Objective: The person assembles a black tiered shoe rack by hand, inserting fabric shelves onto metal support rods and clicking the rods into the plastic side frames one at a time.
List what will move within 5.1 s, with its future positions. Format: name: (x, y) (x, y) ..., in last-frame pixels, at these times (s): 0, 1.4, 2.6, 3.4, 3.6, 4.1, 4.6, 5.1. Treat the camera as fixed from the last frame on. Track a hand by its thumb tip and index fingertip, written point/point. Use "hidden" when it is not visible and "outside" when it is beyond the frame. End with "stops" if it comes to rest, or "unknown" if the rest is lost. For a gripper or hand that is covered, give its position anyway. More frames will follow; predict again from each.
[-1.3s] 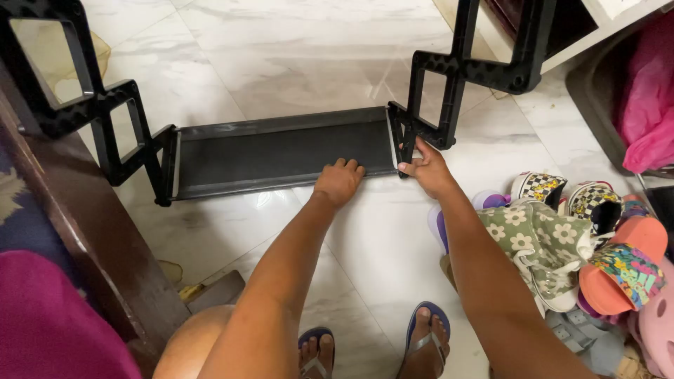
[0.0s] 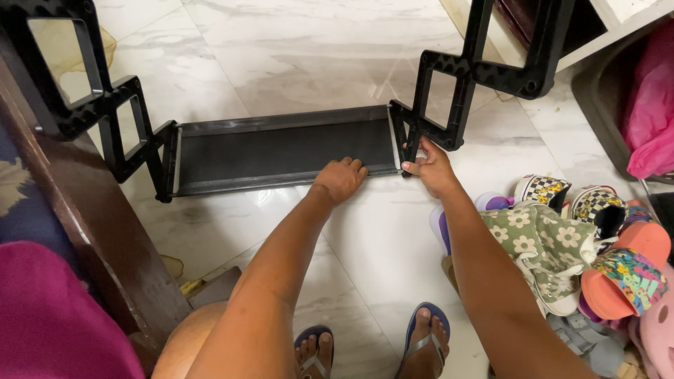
black tiered shoe rack: (284, 142) (282, 76) hidden hidden hidden hidden hidden hidden
left hand: (346, 184)/(355, 174) (344, 182)/(347, 176) (52, 125)/(33, 118) (209, 34)/(200, 12) (206, 27)/(198, 8) (207, 27)/(199, 18) (219, 46)/(175, 8) (280, 161)/(259, 128)
right hand: (403, 166)/(407, 135) (385, 164)/(400, 139) (445, 115)/(458, 80) (523, 67)/(529, 52) (538, 59)/(544, 54) (562, 24)/(557, 25) (574, 29)/(599, 11) (374, 143)/(369, 128)

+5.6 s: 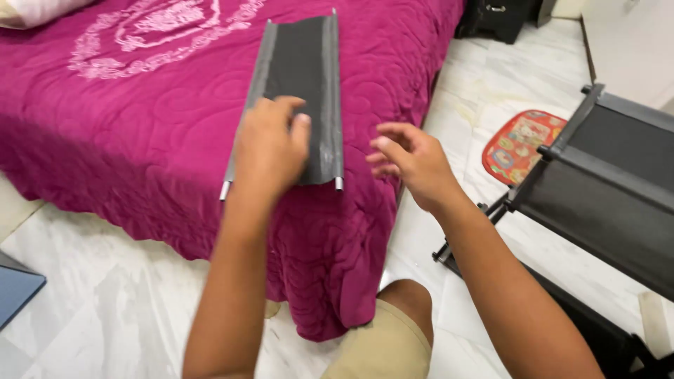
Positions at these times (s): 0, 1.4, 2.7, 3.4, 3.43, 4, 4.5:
black fabric shelf with metal rods: (295, 100) (567, 318) (533, 359) (527, 347) (528, 347) (560, 365) (585, 358)
left hand: (302, 118)/(296, 103) (496, 309)/(496, 311) (510, 297)/(543, 310) (503, 291)/(535, 313) (503, 291)/(535, 312) (516, 321)/(541, 323) (509, 329)/(513, 333)
right hand: (382, 142)/(376, 131) outside outside outside outside outside outside

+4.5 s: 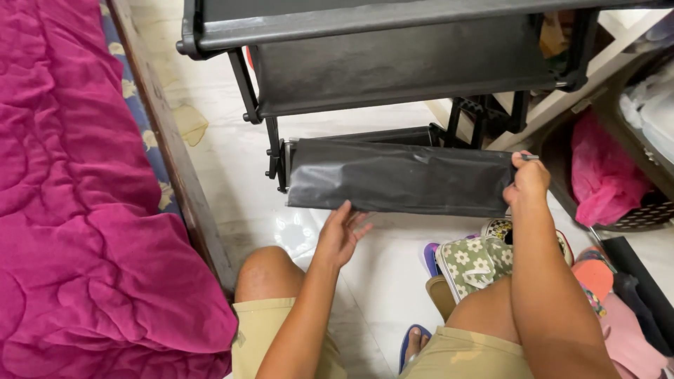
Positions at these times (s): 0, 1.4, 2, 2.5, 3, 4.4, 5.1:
black tiered shoe rack: (390, 89) (378, 82) (355, 96) (343, 111) (333, 134) (330, 141) (330, 141)
black fabric shelf with metal rods: (400, 179) (408, 225) (423, 244) (423, 258) (425, 258) (397, 182) (354, 162)
left hand: (348, 203)/(355, 200) (281, 163)/(270, 160) (270, 160)/(264, 162) (253, 181)/(245, 183) (250, 200)/(250, 200) (355, 196)/(347, 175) (305, 158)/(304, 160)
right hand: (515, 149)/(521, 143) (462, 146)/(469, 151) (454, 146)/(462, 155) (450, 166)/(464, 176) (436, 172)/(450, 180) (488, 107)/(482, 117) (454, 121)/(444, 127)

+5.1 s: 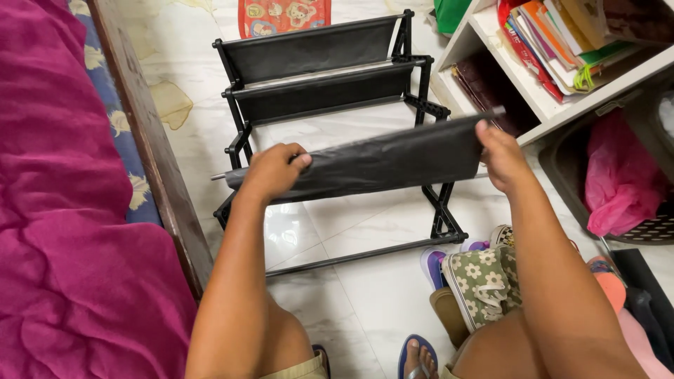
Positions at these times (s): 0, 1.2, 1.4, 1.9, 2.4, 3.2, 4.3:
black fabric shelf with metal rods: (363, 163) (390, 133) (394, 143) (343, 165) (337, 180) stops
left hand: (307, 156)/(304, 157) (327, 142)/(328, 147) (349, 137)/(349, 138) (302, 161)/(298, 159) (301, 168)/(300, 171) stops
right hand: (483, 123)/(466, 128) (443, 140)/(437, 138) (437, 132)/(426, 126) (389, 148)/(385, 145) (394, 163)/(410, 163) (390, 166)/(416, 162) (406, 145)/(444, 140)

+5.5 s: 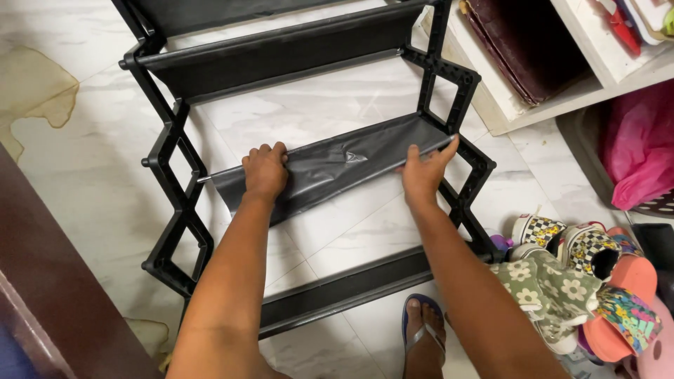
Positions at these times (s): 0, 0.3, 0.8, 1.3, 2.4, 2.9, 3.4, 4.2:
black tiered shoe rack: (311, 126) (311, 126) (311, 126) (306, 129) (306, 128) (313, 128) (317, 133) (323, 136)
left hand: (282, 156)/(285, 155) (282, 158)/(285, 154) (227, 151)/(221, 148) (140, 185)/(135, 193) (159, 184)/(152, 187) (172, 189)/(189, 191) (185, 186)/(197, 195) (110, 150)/(115, 147)
right hand: (414, 151)/(458, 138) (404, 162)/(442, 147) (267, 166)/(255, 154) (254, 157)/(252, 156) (257, 157)/(253, 156) (256, 162)/(251, 158) (256, 165)/(251, 163) (311, 206)/(309, 189)

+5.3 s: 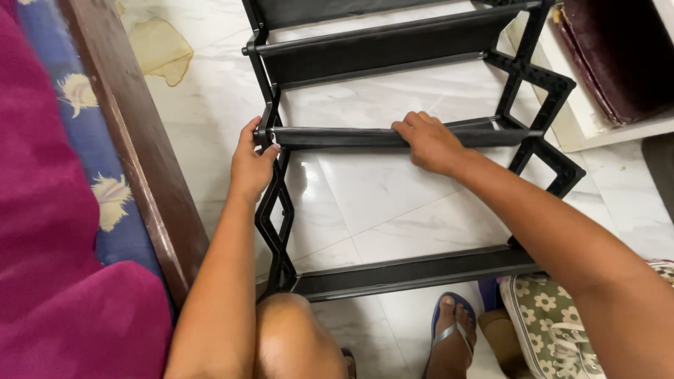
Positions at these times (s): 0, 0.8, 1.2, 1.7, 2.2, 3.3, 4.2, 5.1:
black tiered shoe rack: (400, 126) (400, 122) (401, 120) (398, 121) (397, 121) (381, 132) (378, 125) (379, 126)
black fabric shelf with metal rods: (398, 137) (405, 129) (408, 128) (406, 126) (407, 126) (386, 135) (381, 123) (378, 122)
left hand: (279, 148)/(262, 117) (273, 148)/(256, 116) (272, 147)/(255, 116) (273, 148)/(256, 116) (273, 147)/(256, 115) (392, 138)/(405, 105) (387, 123)/(395, 116) (388, 119)/(390, 114)
right hand: (423, 147)/(395, 127) (425, 133)/(397, 120) (427, 132)/(400, 119) (426, 131)/(401, 118) (419, 126)/(402, 121) (408, 143)/(395, 136) (538, 106)/(553, 75) (533, 109)/(544, 79)

